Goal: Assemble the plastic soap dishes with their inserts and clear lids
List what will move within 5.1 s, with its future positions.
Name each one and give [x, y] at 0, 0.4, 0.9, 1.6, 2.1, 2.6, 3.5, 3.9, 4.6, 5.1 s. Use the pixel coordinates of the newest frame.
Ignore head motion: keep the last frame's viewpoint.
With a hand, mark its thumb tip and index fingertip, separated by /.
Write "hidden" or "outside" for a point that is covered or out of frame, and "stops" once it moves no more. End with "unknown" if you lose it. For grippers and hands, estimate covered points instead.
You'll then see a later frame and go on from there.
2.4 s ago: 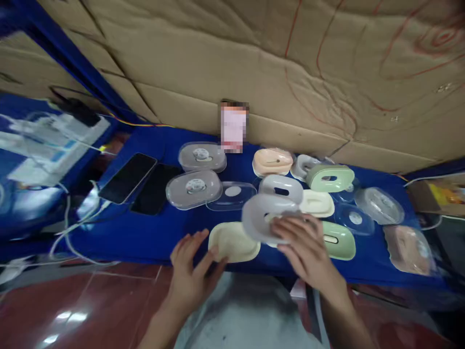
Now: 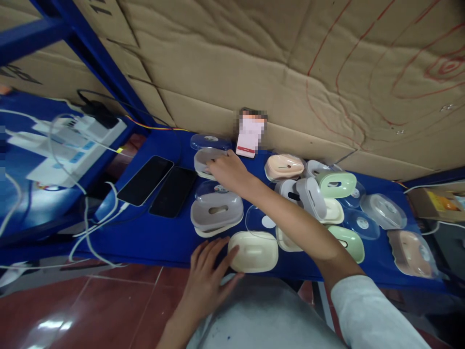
grey slotted soap dish insert: [312, 198] [312, 198] [326, 189] [369, 195] stops
grey slotted soap dish insert: [209, 162] [233, 173] [242, 167] stops
grey slotted soap dish insert: [384, 212] [384, 212] [384, 212] [384, 212] [384, 212] [384, 212] [384, 212] [384, 212] [376, 214] [338, 224]
green slotted soap dish insert: [346, 243] [346, 243] [346, 243] [339, 244] [352, 210] [355, 253] stops
pink slotted soap dish insert: [411, 254] [411, 254] [411, 254] [411, 254] [411, 254] [408, 248] [292, 194] [309, 170] [325, 159] [325, 159]
cream soap dish base: hidden hidden hidden hidden hidden hidden [274, 204] [278, 194] [263, 191] [263, 191]
clear oval lid: [416, 251] [416, 251] [416, 251] [416, 251] [416, 251] [418, 251] [338, 170] [357, 164] hidden hidden
clear oval lid: [385, 209] [385, 209] [385, 209] [385, 209] [385, 209] [385, 209] [385, 209] [385, 209] [378, 212] [344, 215]
left hand: [236, 264]/[237, 247] [239, 259]/[245, 245] [252, 260]/[267, 257] [318, 266]/[330, 256] [314, 268]/[333, 263] [322, 269]/[338, 265] [302, 208]/[269, 184] [306, 205]/[277, 176] [314, 234]/[325, 219] [351, 246]/[315, 193]
right hand: [206, 169]/[215, 168] [236, 178]/[234, 172] [317, 196]/[311, 182] [337, 263]/[335, 244] [356, 232]/[352, 216] [394, 248]/[430, 248] [319, 181]/[325, 151] [333, 189]/[318, 181] [373, 218]/[378, 201] [352, 246]/[359, 188]

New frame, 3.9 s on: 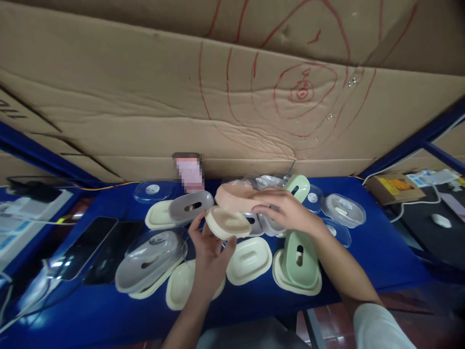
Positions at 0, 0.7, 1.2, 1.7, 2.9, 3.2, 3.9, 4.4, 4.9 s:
grey slotted soap dish insert: [344, 210] [338, 215] [262, 248] [192, 245] [228, 201] [230, 210] stops
green slotted soap dish insert: [300, 257] [300, 257] [300, 257] [300, 257] [300, 257] [300, 257] [300, 257] [301, 260] [323, 233]
pink slotted soap dish insert: [237, 197] [260, 179] stops
cream soap dish base: [228, 224] [209, 231] stops
cream soap dish base: hidden hidden hidden hidden [189, 218] [189, 227] stops
clear oval lid: [345, 207] [339, 212] [269, 236] [230, 186] [221, 184] stops
left hand: [235, 234]/[207, 211] [255, 263]/[260, 243] [274, 270]/[240, 220] [190, 255]/[159, 237] [193, 233]/[171, 206] [183, 231]/[166, 206] [146, 331]/[157, 305] outside [283, 317]/[290, 298]
right hand: [251, 213]/[241, 207] [335, 220]/[337, 200] [279, 268]/[268, 206] [219, 204]/[217, 177] [237, 216]/[225, 207] [285, 244]/[269, 231] [325, 309]/[311, 297] [299, 276]/[299, 259] [311, 254]/[311, 237]

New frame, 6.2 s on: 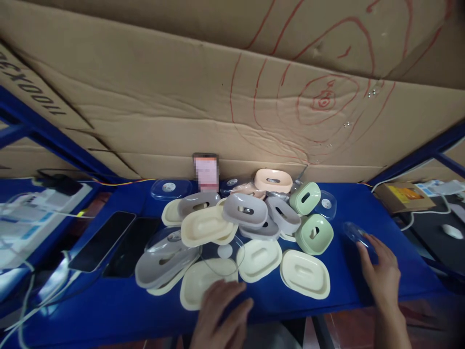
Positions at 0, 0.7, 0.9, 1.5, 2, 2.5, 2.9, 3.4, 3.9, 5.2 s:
grey slotted soap dish insert: [245, 209] [245, 209] [245, 209] [245, 209] [245, 209] [247, 210] [246, 324] [232, 303] [227, 300] [226, 297]
cream soap dish base: [208, 281] [217, 283] [218, 285] [222, 300] [224, 307] [229, 304] [216, 319] [229, 330] [224, 333] hidden
cream soap dish base: [305, 273] [307, 266] [308, 264] [311, 271] stops
clear oval lid: [222, 255] [222, 255] [222, 255] [222, 255] [222, 255] [222, 255] [222, 255] [222, 255] [222, 255] [227, 295]
left hand: [232, 310]/[249, 303] [225, 299]/[227, 281] [226, 301]/[228, 283] [224, 317]/[231, 304] [220, 324]/[228, 308] [223, 325]/[228, 316] [226, 330]/[212, 289] [221, 326]/[216, 294] [219, 327]/[219, 299] [218, 323]/[215, 290]
right hand: [360, 247]/[364, 235] [292, 274]/[286, 263] [296, 270]/[290, 262] [284, 290]/[275, 275] [238, 276]/[231, 267] [252, 233]/[248, 221] outside [249, 344]/[235, 338] [237, 336]/[228, 326] [248, 304]/[245, 273]

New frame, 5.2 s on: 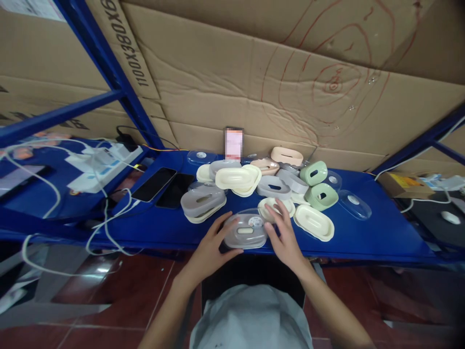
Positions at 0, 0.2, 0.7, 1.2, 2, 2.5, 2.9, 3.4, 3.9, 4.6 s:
right hand: [265, 227]/[262, 209] [250, 248]/[242, 229] [248, 247]/[238, 233] [249, 247]/[242, 230] [248, 248]/[238, 232] [250, 244]/[241, 229] stops

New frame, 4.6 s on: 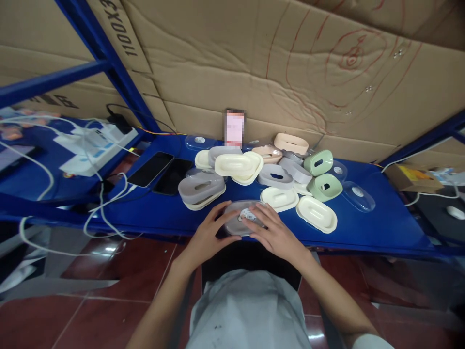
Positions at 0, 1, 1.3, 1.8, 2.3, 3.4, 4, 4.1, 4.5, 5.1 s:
grey slotted soap dish insert: [275, 175] [275, 175] [275, 175] [275, 175] [275, 175] [246, 215] stops
grey slotted soap dish insert: [244, 219] [249, 225] [348, 204] [385, 192] [389, 195] stops
cream soap dish base: [280, 199] [280, 199] [280, 199] [280, 199] [253, 212] [245, 230] [248, 231] [249, 229] hidden hidden
cream soap dish base: [317, 213] [317, 213] [317, 213] [317, 213] [311, 212] [292, 210] stops
clear oval lid: [246, 216] [250, 222] [349, 202] [385, 190] [391, 193] stops
clear oval lid: hidden hidden hidden hidden hidden [270, 177] [267, 182] [273, 184] [252, 209] [248, 212]
left hand: [237, 235]/[239, 212] [241, 243]/[246, 218] [220, 219]/[218, 195] [261, 227]/[270, 210] [241, 227]/[242, 221] [233, 233]/[240, 221] [236, 232]/[240, 225] [236, 231]/[239, 222] [240, 233]/[240, 212] [239, 230]/[236, 207]
right hand: [253, 234]/[242, 221] [256, 243]/[249, 223] [341, 224]/[362, 208] [386, 195]/[391, 191] [314, 231]/[306, 221] [256, 235]/[247, 228] [270, 191]/[269, 193] [278, 197]/[277, 196] [270, 217]/[277, 196] [260, 227]/[253, 207]

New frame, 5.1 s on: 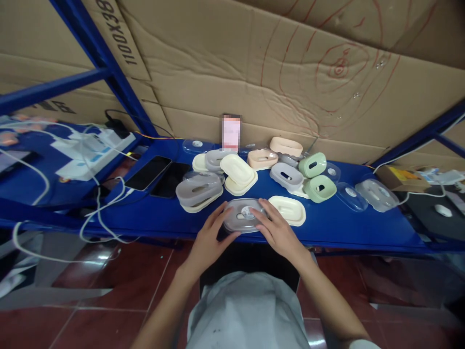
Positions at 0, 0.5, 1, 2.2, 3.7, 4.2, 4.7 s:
grey slotted soap dish insert: [243, 217] [243, 217] [355, 214] [387, 223] stops
green slotted soap dish insert: [320, 188] [320, 188] [320, 188] [268, 213] [261, 215] [264, 217] [262, 219]
cream soap dish base: [287, 210] [287, 210] [287, 210] [255, 226] [260, 228] [263, 231] hidden
clear oval lid: [352, 196] [352, 196] [352, 196] [352, 196] [348, 191] [334, 197] [263, 216]
clear oval lid: [245, 213] [245, 213] [356, 210] [388, 220] stops
left hand: [237, 232]/[233, 209] [235, 233]/[231, 211] [244, 237]/[252, 218] [251, 232]/[258, 210] [250, 229]/[253, 223] [249, 230]/[252, 216] [249, 231]/[248, 206]
right hand: [257, 227]/[249, 208] [253, 234]/[246, 214] [352, 231]/[374, 217] [265, 235]/[258, 218] [326, 195]/[336, 184] [320, 211]/[334, 197] [264, 241]/[259, 216]

